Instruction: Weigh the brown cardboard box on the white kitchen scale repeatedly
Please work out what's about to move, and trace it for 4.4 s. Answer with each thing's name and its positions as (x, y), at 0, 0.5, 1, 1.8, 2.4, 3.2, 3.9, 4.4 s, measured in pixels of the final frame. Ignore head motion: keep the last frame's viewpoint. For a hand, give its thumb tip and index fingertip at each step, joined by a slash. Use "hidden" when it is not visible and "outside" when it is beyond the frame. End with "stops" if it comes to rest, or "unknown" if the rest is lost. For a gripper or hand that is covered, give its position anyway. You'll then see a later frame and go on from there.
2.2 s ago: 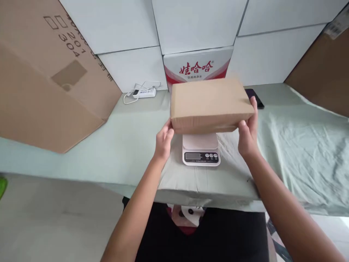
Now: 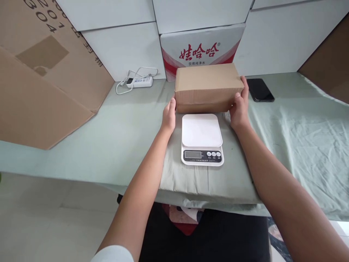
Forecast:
small brown cardboard box: (208, 88) (207, 89) (207, 90) (207, 90) (206, 90) (210, 85) (212, 84) (219, 106)
left hand: (173, 96)/(181, 92) (175, 96)/(181, 94) (172, 96)/(178, 92) (171, 95)/(182, 96) (172, 95)/(184, 96) (171, 96)/(181, 92) (167, 96)/(178, 91) (160, 136)/(176, 120)
right hand: (234, 95)/(238, 73) (236, 94)/(234, 74) (234, 93)/(235, 75) (227, 97)/(228, 82) (226, 97)/(230, 81) (233, 96)/(241, 70) (236, 101)/(249, 69) (245, 138)/(268, 100)

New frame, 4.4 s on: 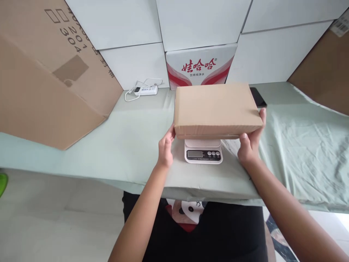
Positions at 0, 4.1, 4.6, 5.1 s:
small brown cardboard box: (216, 112) (212, 114) (212, 113) (204, 95)
right hand: (240, 138)/(258, 107) (245, 120)/(246, 126) unknown

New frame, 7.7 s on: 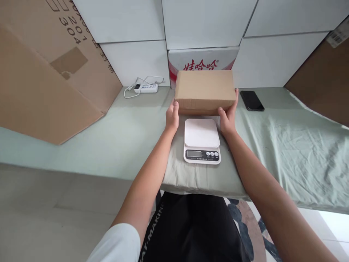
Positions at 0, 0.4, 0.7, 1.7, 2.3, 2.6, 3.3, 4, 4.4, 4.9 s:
small brown cardboard box: (205, 92) (217, 116) (215, 118) (213, 119) (217, 105) (208, 87) (204, 101) (204, 99) (213, 115) (210, 119)
right hand: (218, 109)/(233, 86) (236, 138)/(257, 113) (234, 135)/(249, 111) (246, 133)/(259, 113) (246, 130)/(258, 105) unknown

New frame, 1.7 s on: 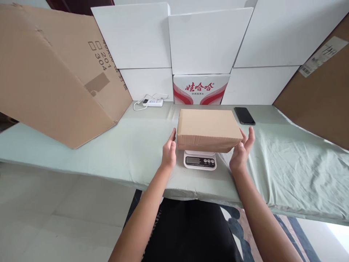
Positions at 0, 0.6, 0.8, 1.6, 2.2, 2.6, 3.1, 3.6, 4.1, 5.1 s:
small brown cardboard box: (209, 130) (211, 119) (205, 104) (202, 115) (202, 114) (209, 127) (207, 131) (208, 132) (204, 103) (202, 115)
left hand: (173, 140)/(177, 128) (172, 131)/(179, 119) (177, 110)/(181, 103) unknown
right hand: (236, 143)/(247, 127) (235, 140)/(244, 120) unknown

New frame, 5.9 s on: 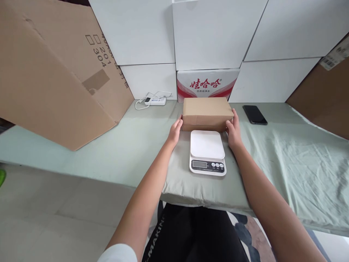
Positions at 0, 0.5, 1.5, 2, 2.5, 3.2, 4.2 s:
small brown cardboard box: (207, 114) (215, 111) (216, 131) (216, 103) (208, 115) (208, 115) (211, 110)
left hand: (182, 118)/(184, 114) (188, 131)/(187, 118) (181, 146)/(182, 129) (180, 123)/(186, 112) (185, 117)/(189, 115) (164, 115)/(167, 111) (187, 120)/(190, 114)
right hand: (224, 121)/(231, 109) (236, 129)/(249, 108) (250, 148)/(258, 128) unknown

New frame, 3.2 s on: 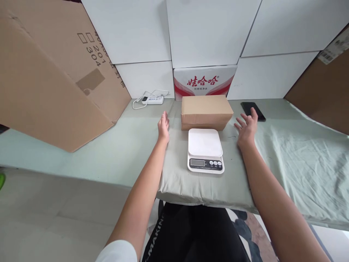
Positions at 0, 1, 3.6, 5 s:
small brown cardboard box: (206, 113) (209, 108) (206, 112) (218, 126)
left hand: (161, 113)/(164, 110) (185, 119)/(187, 112) (181, 119)/(186, 112) (177, 151)/(184, 134)
right hand: (247, 115)/(250, 108) (227, 120)/(236, 103) (225, 118)/(229, 107) (242, 150)/(256, 125)

